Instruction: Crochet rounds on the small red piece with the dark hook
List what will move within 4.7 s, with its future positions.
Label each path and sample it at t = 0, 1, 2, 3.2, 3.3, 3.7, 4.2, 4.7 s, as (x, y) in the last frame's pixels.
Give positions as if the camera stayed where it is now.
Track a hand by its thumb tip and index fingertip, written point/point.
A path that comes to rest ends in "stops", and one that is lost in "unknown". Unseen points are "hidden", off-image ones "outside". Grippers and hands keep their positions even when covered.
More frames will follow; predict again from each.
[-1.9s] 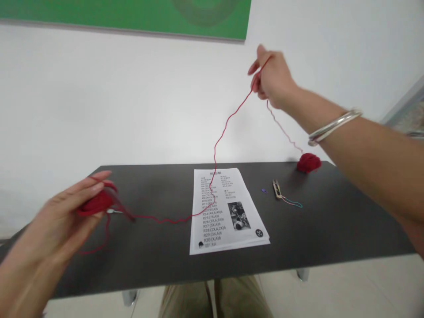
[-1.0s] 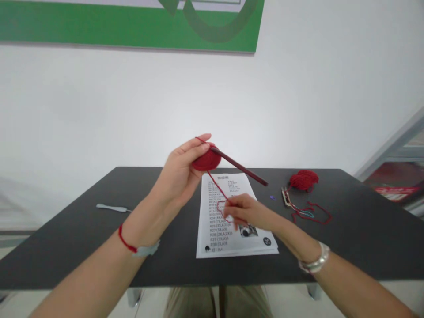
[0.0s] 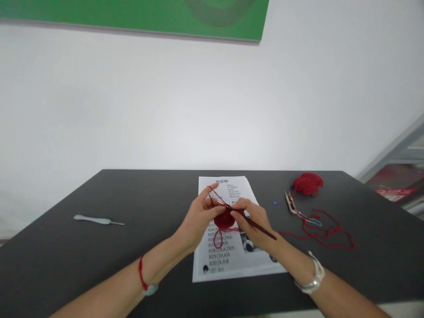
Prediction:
small red crochet piece: (224, 219) (216, 214) (217, 216) (220, 224) (221, 223) (218, 220) (218, 222) (219, 224)
dark crochet hook: (252, 223) (253, 222) (253, 207) (252, 221) (250, 215) (251, 215) (250, 227) (252, 219)
left hand: (229, 207)/(220, 185) (218, 206)/(209, 181) (218, 209)/(217, 187) (226, 214)/(220, 193) (226, 214)/(220, 193) (223, 211)/(218, 193) (224, 212)/(218, 193) (225, 213)/(217, 190)
right hand: (233, 213)/(232, 213) (234, 213)/(233, 217) (236, 207)/(240, 211) (231, 212)/(234, 218) (233, 207)/(237, 214) (233, 207)/(237, 214) (231, 215)/(233, 215) (231, 208)/(236, 215)

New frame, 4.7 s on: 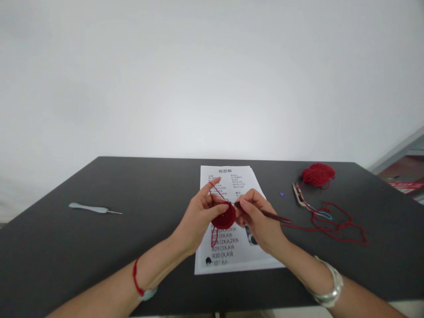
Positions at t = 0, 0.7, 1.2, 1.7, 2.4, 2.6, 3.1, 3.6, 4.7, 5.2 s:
small red crochet piece: (224, 216) (222, 216) (216, 209) (212, 211) (207, 223) (217, 213) (225, 217) (223, 216) (224, 214) (224, 221)
dark crochet hook: (262, 213) (247, 239) (268, 209) (272, 215) (273, 213) (268, 202) (262, 204) (271, 211) (254, 240) (245, 243)
left hand: (231, 206)/(221, 179) (231, 205)/(222, 183) (227, 202)/(221, 181) (226, 207)/(225, 187) (222, 220)/(231, 202) (226, 206)/(225, 184) (230, 207)/(224, 186) (227, 206)/(222, 185) (228, 205)/(222, 188) (232, 209)/(226, 190)
right hand: (238, 200)/(244, 208) (234, 218)/(229, 225) (244, 203)/(247, 204) (246, 214)/(248, 212) (249, 221)/(252, 217) (252, 203)/(254, 204) (240, 201)/(244, 204) (241, 207)/(248, 210) (232, 218)/(230, 224) (233, 219)/(229, 227)

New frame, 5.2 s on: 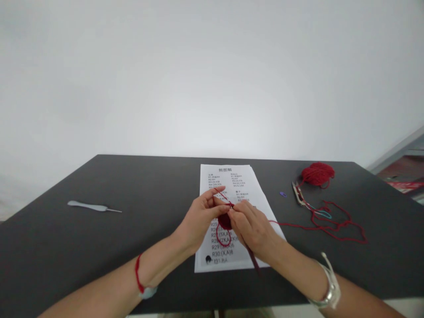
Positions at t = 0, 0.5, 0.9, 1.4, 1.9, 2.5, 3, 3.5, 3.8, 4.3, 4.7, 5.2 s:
small red crochet piece: (225, 219) (222, 208) (219, 208) (224, 212) (227, 218) (219, 213) (213, 221) (225, 213) (226, 215) (226, 214) (225, 214) (226, 219)
dark crochet hook: (246, 240) (267, 212) (260, 232) (258, 201) (249, 240) (273, 206) (278, 211) (269, 205) (272, 213) (260, 246) (266, 237) (256, 237)
left hand: (233, 206)/(227, 188) (221, 201)/(220, 180) (217, 200)/(221, 182) (224, 203)/(225, 184) (234, 207)/(230, 188) (228, 206)/(228, 187) (226, 216)/(234, 198) (231, 205)/(228, 186) (231, 204)/(228, 187) (229, 204)/(226, 188) (226, 203)/(224, 189) (231, 205)/(227, 188)
right hand: (234, 216)/(230, 224) (241, 201)/(246, 210) (238, 218)/(237, 226) (240, 199)/(246, 204) (234, 216)/(231, 223) (246, 205)/(252, 206) (250, 216)/(256, 213) (246, 200)/(251, 203) (244, 207)/(249, 210) (236, 219)/(235, 227) (239, 213)/(240, 220) (235, 213)/(234, 218)

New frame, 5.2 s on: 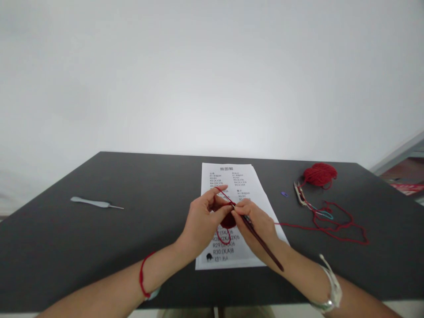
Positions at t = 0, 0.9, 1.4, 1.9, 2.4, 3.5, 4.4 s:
small red crochet piece: (228, 218) (223, 208) (221, 207) (231, 219) (224, 213) stops
dark crochet hook: (258, 238) (269, 210) (270, 220) (264, 228) (272, 213) (269, 201) (275, 224)
left hand: (233, 205)/(229, 188) (221, 200)/(226, 182) (220, 200)/(228, 187) (238, 208)/(233, 185) (231, 205)/(229, 184) stops
right hand: (237, 213)/(235, 218) (242, 201)/(247, 209) (241, 209)/(245, 213) (237, 210)/(240, 214) (245, 205)/(249, 208) (249, 198)/(254, 202) (244, 209)/(250, 218)

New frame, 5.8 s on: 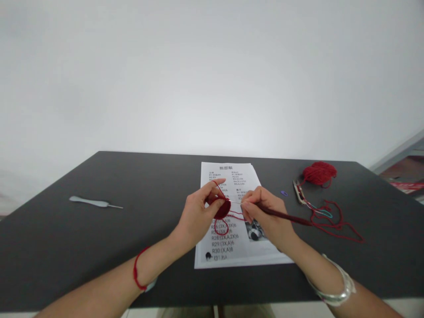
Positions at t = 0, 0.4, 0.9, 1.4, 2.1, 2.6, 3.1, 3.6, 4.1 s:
small red crochet piece: (221, 208) (230, 215) (221, 208) (215, 211) (226, 209) (224, 210) (227, 218) (222, 208) (227, 212)
dark crochet hook: (274, 213) (260, 236) (275, 210) (280, 209) (270, 203) (276, 222) (255, 239) (269, 225) (265, 216)
left hand: (223, 200)/(229, 188) (237, 205)/(232, 186) (229, 200)/(228, 179) (226, 207)/(232, 188) (232, 202)/(229, 185) (232, 200)/(227, 183) (235, 208)/(232, 191) (225, 199)/(224, 179) (235, 203)/(230, 179)
right hand: (242, 201)/(250, 207) (234, 213)/(236, 216) (246, 203)/(251, 205) (249, 210)/(256, 210) (249, 198)/(253, 202) (243, 206)/(248, 214) (233, 217)/(229, 225) (239, 209)/(241, 216) (236, 205)/(241, 208)

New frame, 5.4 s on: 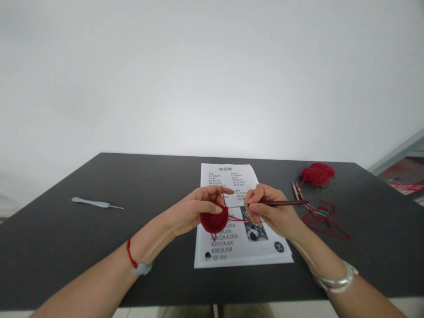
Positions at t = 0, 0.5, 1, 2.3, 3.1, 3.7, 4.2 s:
small red crochet piece: (214, 218) (225, 211) (225, 210) (227, 215) (225, 212) stops
dark crochet hook: (274, 204) (264, 200) (275, 209) (259, 231) (273, 200) (273, 210) (270, 232)
left hand: (225, 212)/(233, 195) (231, 205)/(230, 186) (229, 201)/(228, 183) (233, 205)/(226, 182) (228, 206)/(233, 200) (228, 200)/(222, 179) (227, 201)/(222, 181)
right hand: (250, 207)/(256, 206) (244, 196)/(248, 199) (245, 201)/(251, 206) (235, 215)/(232, 217) (247, 190)/(254, 206) (243, 201)/(249, 207) (238, 211)/(239, 218)

